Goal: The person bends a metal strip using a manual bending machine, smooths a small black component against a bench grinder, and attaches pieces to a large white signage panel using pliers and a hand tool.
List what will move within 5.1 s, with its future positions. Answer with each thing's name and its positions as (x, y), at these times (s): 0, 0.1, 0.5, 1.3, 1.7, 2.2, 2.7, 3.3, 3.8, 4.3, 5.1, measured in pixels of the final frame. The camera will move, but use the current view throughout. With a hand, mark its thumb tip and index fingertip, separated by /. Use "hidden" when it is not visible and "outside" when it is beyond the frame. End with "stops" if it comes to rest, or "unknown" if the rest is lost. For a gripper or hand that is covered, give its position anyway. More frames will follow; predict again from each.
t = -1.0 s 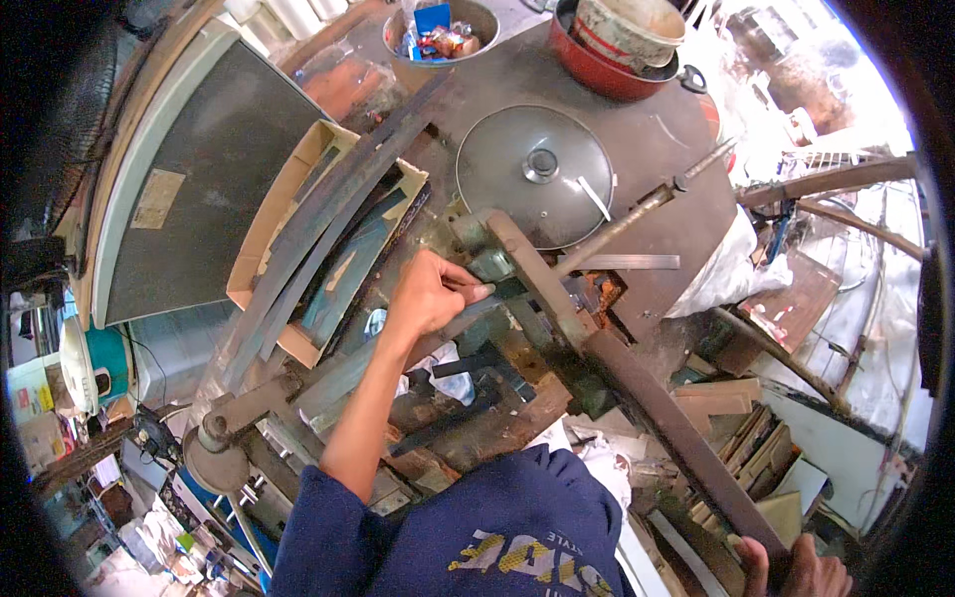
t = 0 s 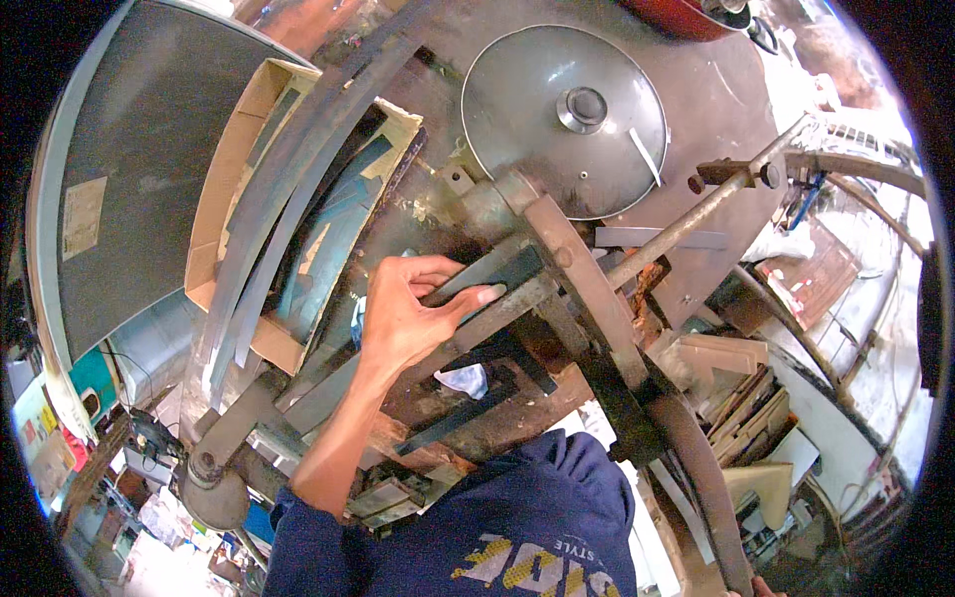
rusty metal machine lever: (680, 433) (678, 431) (675, 431) (631, 406) (624, 439) (596, 490) (565, 462) hidden hidden hidden hidden
dark flat metal strip: (485, 275) (484, 275) (485, 270) (473, 271) (462, 295) (414, 327) (414, 327) hidden hidden hidden hidden
small black metal piece: hidden hidden hidden hidden hidden hidden (630, 177) hidden hidden outside outside
left hand: (491, 293)/(472, 282) (489, 292)/(470, 282) (490, 291)/(467, 282) (472, 282)/(451, 269) (455, 262)/(434, 234) (554, 271)/(517, 255) (636, 202)/(635, 146) outside/(773, 591) outside outside (289, 562)/(283, 548)
right hand: (746, 578)/(764, 568) (730, 579)/(750, 568) (722, 571)/(736, 565) (645, 472)/(653, 450) (697, 398)/(673, 402) (693, 501)/(679, 525) (671, 469)/(661, 498) outside outside outside outside

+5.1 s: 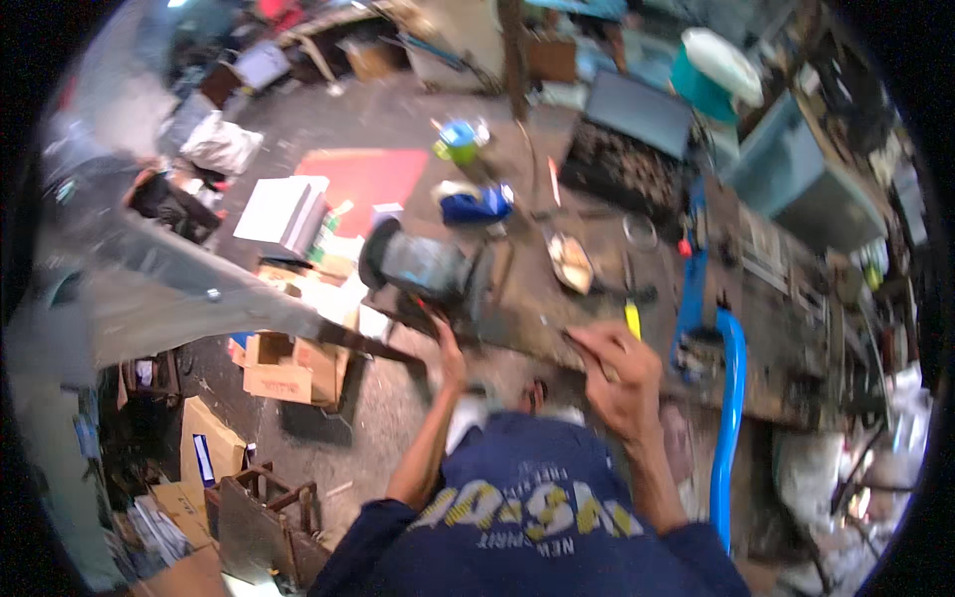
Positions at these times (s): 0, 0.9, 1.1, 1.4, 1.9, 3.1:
small black metal piece: (571, 340) (528, 312) (513, 313) (495, 322) (492, 322) (508, 317)
left hand: (443, 327)/(438, 311) (418, 274)/(434, 295) stops
right hand: (587, 361)/(582, 338) (535, 322)/(535, 310) (524, 326)/(523, 311) (515, 340)/(506, 318) (510, 339)/(502, 318) (515, 344)/(516, 319)

